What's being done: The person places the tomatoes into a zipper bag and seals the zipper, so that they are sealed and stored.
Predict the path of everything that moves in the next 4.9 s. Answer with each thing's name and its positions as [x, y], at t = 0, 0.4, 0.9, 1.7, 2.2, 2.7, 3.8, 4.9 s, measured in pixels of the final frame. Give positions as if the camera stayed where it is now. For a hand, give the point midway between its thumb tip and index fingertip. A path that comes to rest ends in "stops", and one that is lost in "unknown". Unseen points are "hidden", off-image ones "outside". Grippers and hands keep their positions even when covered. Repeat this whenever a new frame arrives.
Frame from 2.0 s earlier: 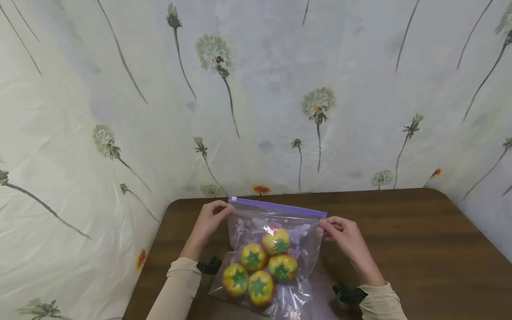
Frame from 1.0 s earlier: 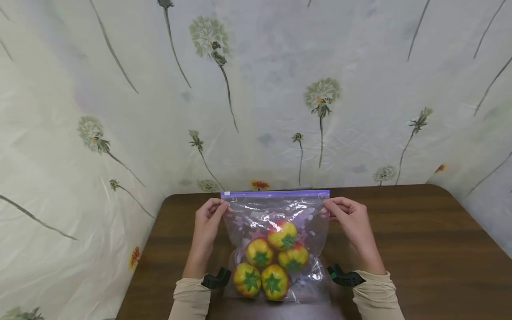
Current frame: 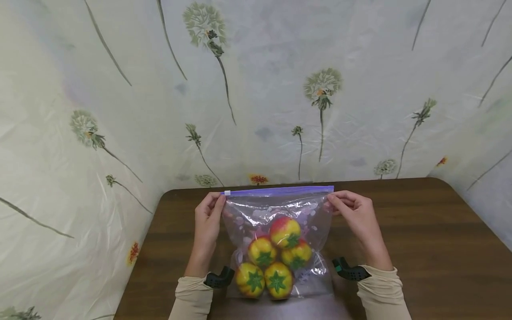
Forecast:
right hand: [335, 196] [336, 197] [338, 199] [336, 204] [334, 202] [343, 192] [258, 188] [246, 196]

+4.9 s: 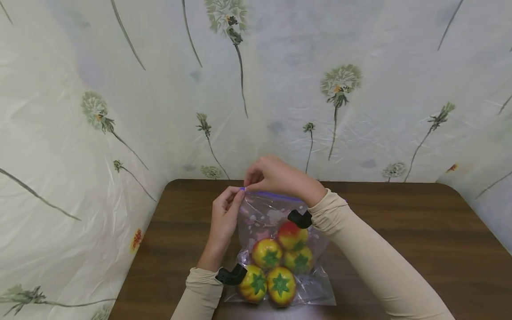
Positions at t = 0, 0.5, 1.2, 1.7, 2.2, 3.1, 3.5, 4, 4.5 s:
right hand: [256, 191] [259, 191] [263, 192] [267, 192] [270, 192] [279, 193] [283, 193] [288, 194] [291, 195]

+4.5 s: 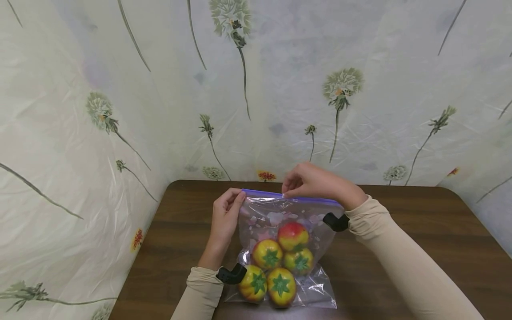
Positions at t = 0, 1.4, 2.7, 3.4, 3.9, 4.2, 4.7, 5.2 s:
left hand: [257, 193] [254, 193] [250, 192] stops
right hand: [293, 196] [303, 198] [316, 199] [322, 199] [327, 200] [330, 199] [335, 198] [338, 199]

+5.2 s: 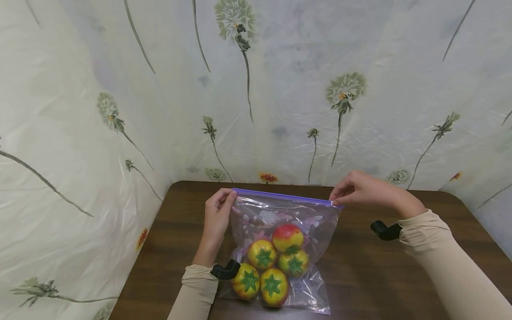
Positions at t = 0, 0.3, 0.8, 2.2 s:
left hand: [248, 192] [249, 194] [249, 201] [248, 208]
right hand: [339, 203] [341, 204] [330, 207] [320, 205]

